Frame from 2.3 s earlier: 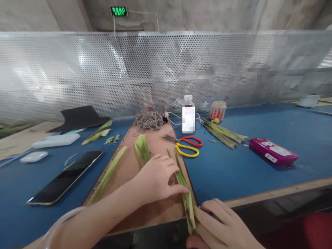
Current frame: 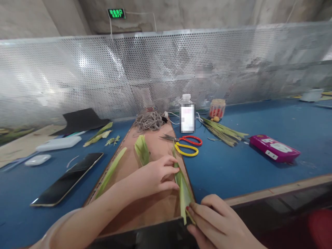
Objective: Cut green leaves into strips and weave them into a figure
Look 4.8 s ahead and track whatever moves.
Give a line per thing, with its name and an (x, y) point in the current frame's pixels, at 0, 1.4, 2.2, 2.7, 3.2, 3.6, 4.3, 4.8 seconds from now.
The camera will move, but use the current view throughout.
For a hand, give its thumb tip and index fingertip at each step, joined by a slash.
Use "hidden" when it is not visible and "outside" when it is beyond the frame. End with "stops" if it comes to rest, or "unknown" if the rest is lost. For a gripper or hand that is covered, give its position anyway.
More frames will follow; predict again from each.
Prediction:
long green leaf: (183, 188) (186, 194) (172, 191) (161, 176) (145, 152) (151, 156) (150, 155) (147, 158)
left hand: (179, 187)/(184, 173) (187, 208)/(192, 191) (184, 213)/(185, 197) (180, 181)/(180, 183) (161, 142)/(160, 150) (164, 149)/(162, 159) (162, 149)/(160, 155) (160, 147)/(165, 151)
right hand: (191, 220)/(186, 215) (193, 229)/(187, 222) (208, 228)/(189, 216) (203, 192)/(188, 182) (163, 141)/(163, 145) (166, 147)/(166, 149) (166, 142)/(164, 147) (167, 148)/(162, 151)

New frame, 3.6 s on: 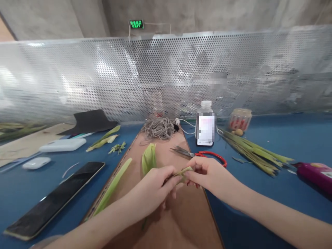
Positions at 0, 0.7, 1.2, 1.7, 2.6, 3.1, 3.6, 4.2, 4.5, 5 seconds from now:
long green leaf: (163, 183) (162, 182) (158, 188) (161, 174) (165, 175) (163, 177) (159, 162) (147, 159) (151, 162) (152, 164)
left hand: (182, 175)/(178, 189) (179, 175)/(177, 184) (178, 172)/(182, 177) (177, 178)/(173, 176) (180, 177)/(182, 164) (178, 175)/(184, 161) (173, 170)/(179, 172) (170, 177)/(181, 174) (170, 179)/(182, 173) (170, 183)/(182, 181)
right hand: (184, 172)/(184, 175) (186, 165)/(182, 172) (188, 177)/(181, 180) (185, 170)/(185, 174) (188, 167)/(181, 168) (189, 169)/(183, 165) (191, 172)/(186, 170) (187, 171)/(185, 169) (190, 175)/(185, 167) (202, 183)/(183, 174)

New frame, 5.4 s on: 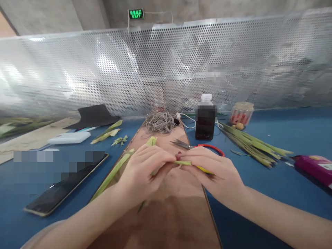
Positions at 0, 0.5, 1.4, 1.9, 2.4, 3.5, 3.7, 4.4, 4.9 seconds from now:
long green leaf: (158, 160) (159, 163) (160, 171) (165, 161) (168, 158) (175, 143) (175, 142) (176, 142) (175, 137)
left hand: (173, 163)/(177, 163) (179, 163)/(178, 161) (165, 175)/(163, 167) (162, 166)/(157, 167) (160, 169)/(158, 167) (160, 154)/(156, 154) (160, 153)/(156, 154) (158, 152)/(157, 153) (156, 146)/(159, 141)
right hand: (187, 165)/(178, 164) (183, 159)/(178, 157) (187, 151)/(183, 155) (192, 145)/(189, 147) (196, 139)/(193, 141) (206, 126)/(204, 126) (206, 127)/(204, 127) (207, 128)/(205, 128) (208, 129)/(207, 130)

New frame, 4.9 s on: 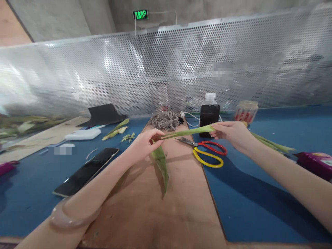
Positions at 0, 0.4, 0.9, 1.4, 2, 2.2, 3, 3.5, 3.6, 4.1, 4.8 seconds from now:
long green leaf: (181, 133) (180, 132) (180, 131) (180, 131) (179, 131) (176, 128) (167, 135) (162, 137) (161, 137) (166, 141) (169, 142)
left hand: (163, 141)/(166, 137) (160, 139)/(165, 132) (157, 135)/(161, 130) (157, 134)/(160, 131) (153, 130)/(156, 131) (149, 127)/(147, 118) (174, 139)/(175, 139) (173, 138)/(175, 136) (174, 138)/(175, 136) (182, 147)/(183, 146) (185, 153)/(183, 153)
right hand: (212, 127)/(210, 127) (212, 128)/(210, 128) (211, 128)/(210, 130) (211, 128)/(210, 129) (209, 130)/(210, 131) (206, 132)/(205, 132) (187, 148)/(191, 150) (185, 152)/(194, 153) (185, 153)/(194, 153) (181, 157)/(181, 166) (182, 159)/(181, 167)

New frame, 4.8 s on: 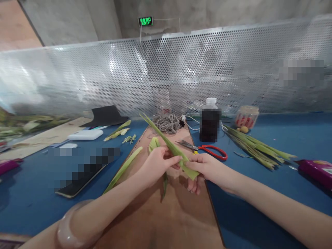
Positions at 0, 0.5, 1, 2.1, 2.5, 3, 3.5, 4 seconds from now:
long green leaf: (169, 145) (166, 141) (161, 138) (164, 140) (161, 140) (162, 143) (158, 145) (160, 143)
left hand: (185, 157)/(183, 157) (181, 153)/(180, 153) (174, 147)/(173, 149) (180, 149)/(179, 151) (177, 147)/(177, 149) stops
right hand: (182, 163)/(181, 170) (183, 161)/(184, 167) (208, 151)/(211, 151) (186, 153)/(189, 158) (186, 154)/(187, 155) (188, 155)/(187, 155) (187, 162)/(186, 151) (190, 157)/(186, 155)

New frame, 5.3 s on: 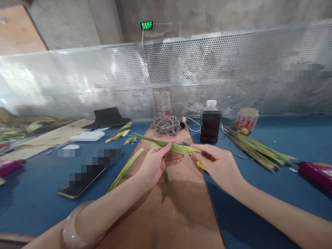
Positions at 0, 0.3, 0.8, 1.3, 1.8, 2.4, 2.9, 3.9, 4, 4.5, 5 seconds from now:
long green leaf: (167, 145) (165, 145) (164, 146) (161, 142) (162, 143) (161, 147) (162, 162) (165, 162) (165, 162) (165, 165) (165, 159)
left hand: (173, 145)/(176, 141) (173, 145)/(175, 142) (181, 152)/(179, 140) (182, 151)/(181, 145) (177, 146)/(179, 147) (173, 148)/(170, 150) (178, 169)/(172, 167) (179, 170)/(178, 168) (180, 170)/(179, 168) (179, 173)/(178, 171) (178, 165)/(176, 159)
right hand: (195, 154)/(190, 148) (193, 154)/(189, 146) (193, 154)/(189, 149) (190, 153)/(187, 150) (190, 153)/(187, 150) (191, 153)/(189, 151) (187, 175)/(184, 160) (185, 174)/(186, 172) (185, 173)/(186, 174) (187, 170)/(181, 164) (189, 162)/(187, 161)

